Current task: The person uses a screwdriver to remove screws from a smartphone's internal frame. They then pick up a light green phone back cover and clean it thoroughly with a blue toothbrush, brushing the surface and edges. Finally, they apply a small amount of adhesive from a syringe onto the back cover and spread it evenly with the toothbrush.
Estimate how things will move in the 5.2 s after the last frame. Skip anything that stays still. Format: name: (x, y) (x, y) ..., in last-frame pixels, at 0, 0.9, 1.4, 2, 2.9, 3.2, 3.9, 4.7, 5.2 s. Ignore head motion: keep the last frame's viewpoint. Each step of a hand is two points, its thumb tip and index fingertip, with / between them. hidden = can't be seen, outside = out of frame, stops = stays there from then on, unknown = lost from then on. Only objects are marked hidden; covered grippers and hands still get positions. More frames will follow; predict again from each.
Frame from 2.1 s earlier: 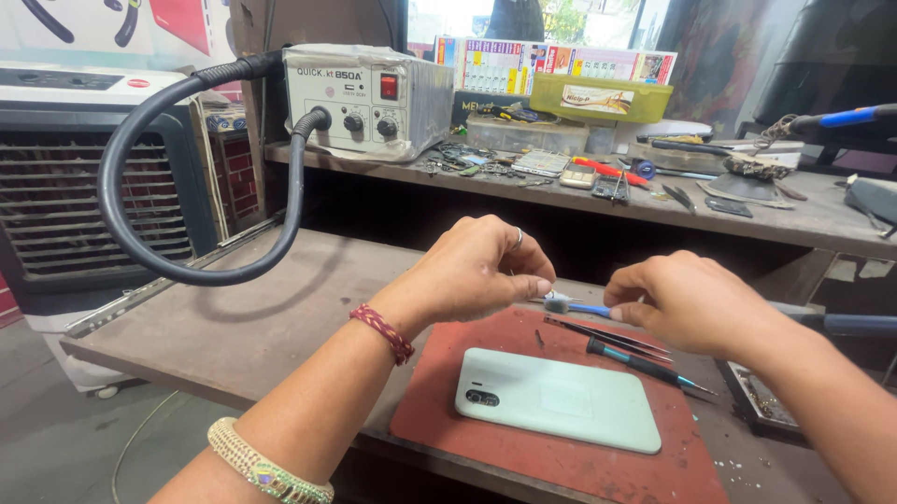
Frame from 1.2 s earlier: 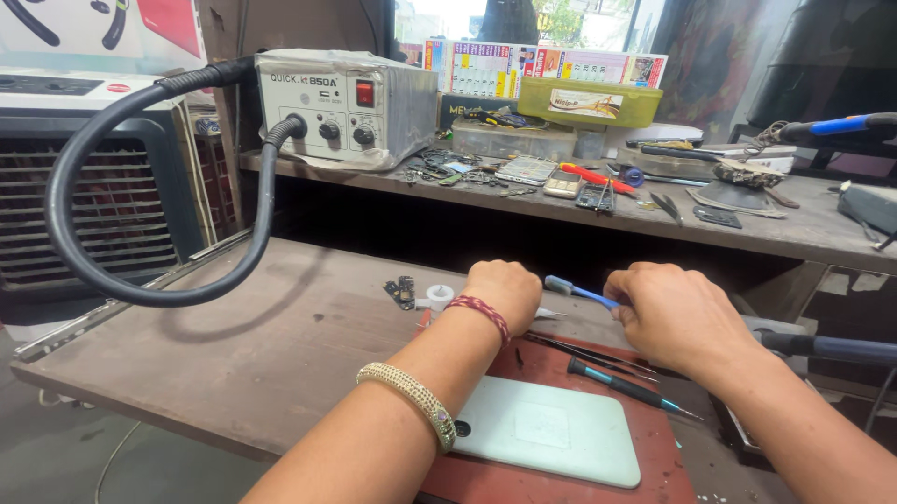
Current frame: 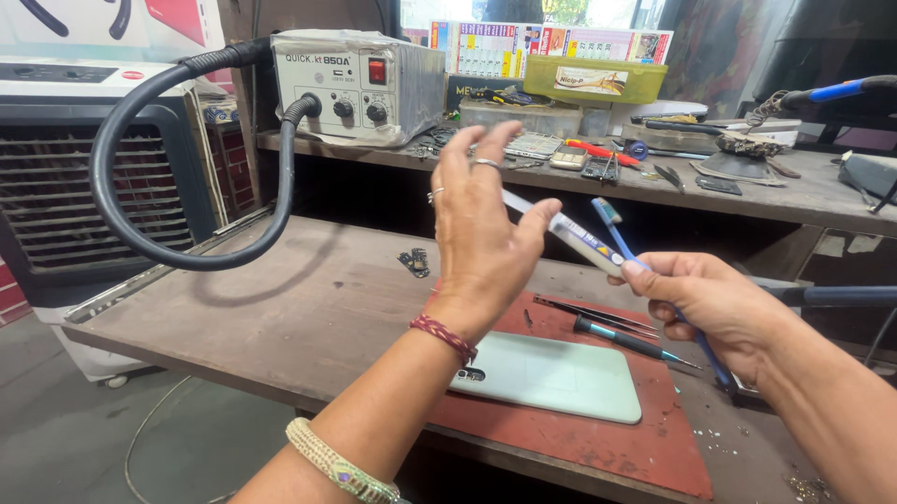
blue toothbrush: (653, 280) (631, 298) (625, 309) (626, 312) (659, 312) (667, 299) (657, 315) (632, 328) (597, 346)
adhesive syringe: (563, 228) (553, 231) (573, 250) (561, 252) (548, 210) (535, 223) (532, 273) (542, 272) (542, 272)
left hand: (552, 206)/(511, 125) (562, 231)/(517, 122) (574, 266)/(594, 144) (555, 266)/(610, 154) (554, 206)/(495, 116) (541, 221)/(482, 148) (539, 276)/(498, 228) (505, 381)/(519, 340) (495, 375)/(515, 331)
right hand: (627, 268)/(622, 287) (606, 283)/(590, 304) (624, 309)/(620, 319) (615, 322)/(609, 315) (648, 315)/(645, 313) (667, 303)/(659, 302) (651, 319)/(642, 318) (640, 343)/(625, 328) (601, 358)/(585, 330)

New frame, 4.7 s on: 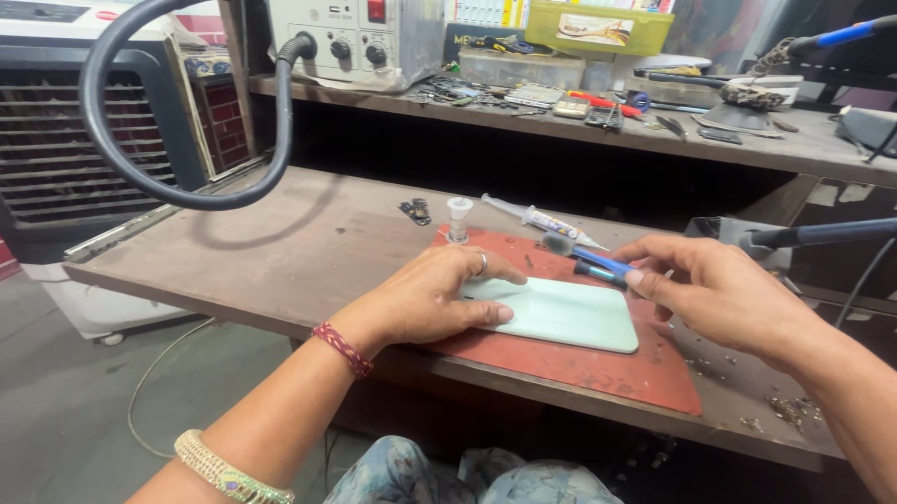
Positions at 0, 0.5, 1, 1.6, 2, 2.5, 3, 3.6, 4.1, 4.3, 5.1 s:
blue toothbrush: (624, 270) (590, 286) (581, 293) (578, 298) (580, 291) (589, 299) (573, 290) (588, 304) (562, 307) (590, 314) (552, 309)
left hand: (502, 317)/(515, 281) (491, 312)/(511, 273) (485, 316)/(505, 255) (481, 316)/(504, 249) (489, 313)/(503, 236) (482, 311)/(501, 238) (484, 315)/(510, 247) (482, 310)/(510, 247) (483, 315)/(513, 255) (481, 315)/(511, 258) (489, 315)/(517, 272)
right hand: (631, 282)/(617, 271) (594, 297)/(579, 273) (582, 302)/(563, 286) (579, 305)/(573, 298) (582, 299)/(579, 292) (592, 305)/(582, 296) (575, 298)/(567, 286) (582, 309)/(576, 308) (566, 321)/(551, 311) (589, 326)/(576, 314) (558, 323)/(547, 308)

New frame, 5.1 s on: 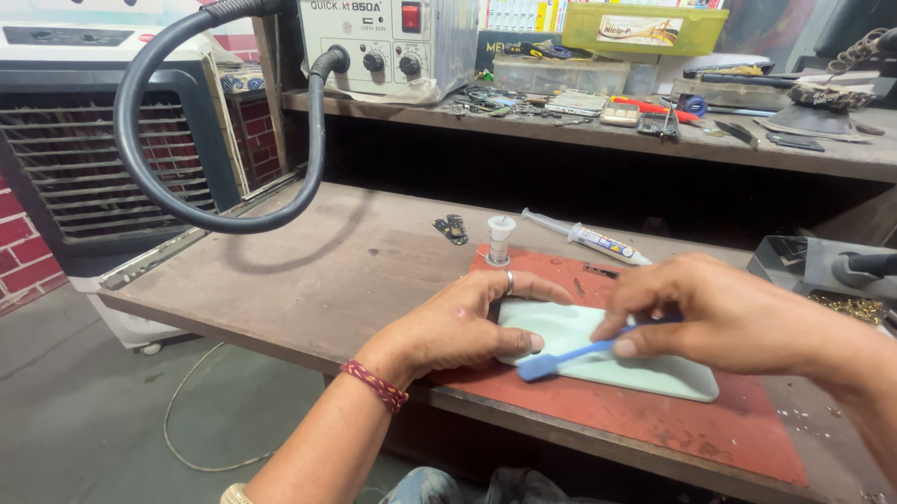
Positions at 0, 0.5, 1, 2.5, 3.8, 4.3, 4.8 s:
blue toothbrush: (611, 343) (650, 317) (637, 308) (661, 283) (661, 298) stops
left hand: (541, 350)/(571, 301) (535, 352)/(565, 308) (536, 350)/(564, 266) (530, 350)/(556, 271) (536, 351)/(565, 273) (533, 352)/(561, 281) (532, 354)/(560, 272)
right hand: (619, 359)/(603, 340) (651, 334)/(646, 328) (635, 318)/(627, 310) (666, 293)/(674, 274) (661, 351)/(651, 316) (667, 408)/(652, 318) (671, 357)/(668, 317)

